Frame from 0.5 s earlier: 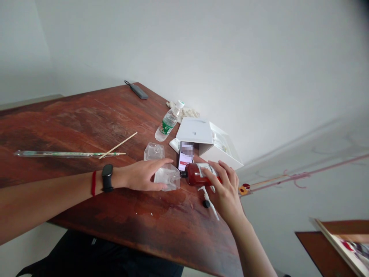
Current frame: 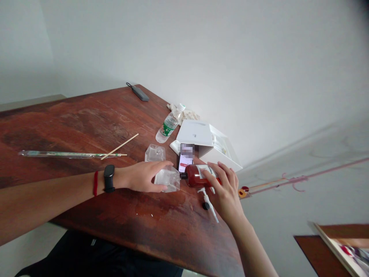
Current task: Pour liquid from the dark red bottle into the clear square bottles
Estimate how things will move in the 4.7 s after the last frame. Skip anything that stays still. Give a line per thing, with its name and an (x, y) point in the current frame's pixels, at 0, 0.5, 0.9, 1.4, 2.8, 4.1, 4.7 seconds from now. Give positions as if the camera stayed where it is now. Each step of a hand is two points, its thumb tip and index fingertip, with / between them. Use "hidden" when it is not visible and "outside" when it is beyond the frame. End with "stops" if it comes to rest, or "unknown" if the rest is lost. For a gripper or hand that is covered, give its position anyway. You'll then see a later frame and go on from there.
dark red bottle: (202, 175) (201, 175) (201, 175) (201, 175) (200, 173) (192, 168) (194, 171)
left hand: (167, 189)/(173, 165) (167, 189)/(174, 167) (165, 188)/(174, 169) (164, 188)/(173, 172) (164, 190)/(171, 169) (156, 192)/(162, 173) (156, 192)/(164, 170)
right hand: (211, 184)/(201, 172) (210, 183)/(201, 172) (209, 182)/(200, 172) (209, 182)/(199, 172) (207, 181)/(197, 170) (202, 176)/(183, 166) (205, 181)/(186, 168)

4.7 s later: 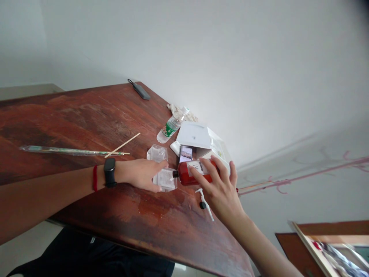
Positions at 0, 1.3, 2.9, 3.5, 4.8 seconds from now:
dark red bottle: (196, 172) (188, 176) (187, 177) (189, 181) (185, 177)
right hand: (206, 182)/(189, 170) (182, 185)/(193, 164) (178, 191)/(186, 169) (178, 191)/(185, 172) (211, 182)/(205, 180)

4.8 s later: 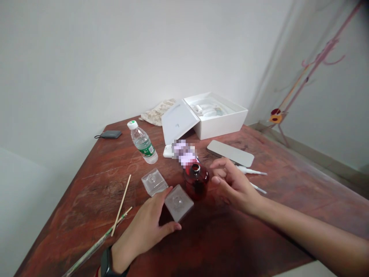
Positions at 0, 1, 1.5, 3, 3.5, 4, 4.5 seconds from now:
clear square bottle: (178, 204) (179, 203) (178, 203) (179, 203) (179, 203) (180, 209) (190, 230)
left hand: (181, 224)/(172, 187) (182, 224)/(173, 187) (182, 224)/(172, 187) (182, 227)/(176, 186) (181, 224)/(174, 187) (176, 229)/(177, 192) (191, 258)/(187, 209)
right hand: (212, 176)/(210, 173) (203, 209)/(213, 216) (199, 208)/(202, 212) (200, 215)/(202, 215) (200, 215)/(201, 215) (200, 215)/(199, 214) (210, 263)/(182, 199)

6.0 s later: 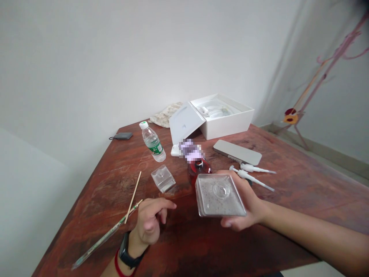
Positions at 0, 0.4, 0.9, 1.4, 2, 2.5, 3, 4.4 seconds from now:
dark red bottle: (199, 172) (199, 172) (199, 172) (194, 176) (189, 180) (187, 188) (186, 193) (175, 192)
clear square bottle: (220, 196) (217, 198) (214, 196) (215, 203) (218, 203) (220, 208) (221, 215) (207, 191)
left hand: (144, 233)/(176, 211) (157, 216)/(180, 196) (171, 209)/(175, 175) (177, 212)/(179, 178) (186, 213)/(177, 177) (184, 202)/(174, 176) (189, 210)/(176, 180) (179, 202)/(169, 174)
right hand: (222, 231)/(212, 179) (220, 234)/(211, 181) (219, 231)/(207, 182) (221, 242)/(206, 183) (227, 245)/(210, 186) (236, 263)/(207, 190) (237, 273)/(209, 196) (206, 215)/(200, 179)

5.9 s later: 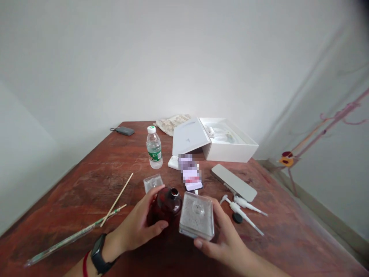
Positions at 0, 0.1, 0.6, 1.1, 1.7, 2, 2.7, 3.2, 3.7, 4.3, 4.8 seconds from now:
dark red bottle: (167, 205) (168, 204) (165, 205) (164, 208) (164, 208) (164, 211) (165, 210) (164, 213) stops
clear square bottle: (197, 216) (198, 217) (196, 215) (200, 211) (199, 211) (199, 209) (200, 208) (199, 206) (198, 206) (199, 207) (201, 204)
left hand: (167, 222)/(165, 187) (166, 223)/(165, 187) (168, 221)/(166, 186) (168, 229)/(164, 188) (169, 228)/(165, 190) (168, 230)/(167, 191) (169, 232)/(168, 191) (164, 229)/(168, 191) (165, 229)/(168, 191) stops
right hand: (194, 244)/(194, 201) (195, 248)/(195, 202) (196, 237)/(196, 199) (199, 234)/(201, 198) (198, 232)/(200, 196) (199, 229)/(200, 193) (202, 224)/(204, 193) (203, 223)/(202, 189) (202, 222)/(205, 192) (202, 220)/(204, 190) (203, 221)/(204, 188)

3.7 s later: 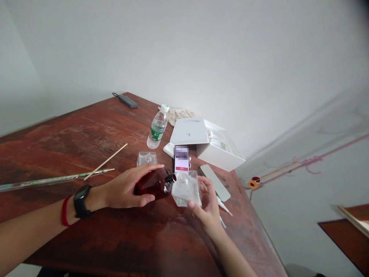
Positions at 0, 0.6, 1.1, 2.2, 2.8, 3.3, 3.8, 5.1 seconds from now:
clear square bottle: (186, 189) (188, 189) (189, 188) (192, 192) stops
right hand: (187, 201)/(196, 179) (189, 200)/(195, 177) (187, 201)/(196, 176) (191, 202)/(196, 178) (190, 205)/(200, 178) (193, 205)/(201, 177) stops

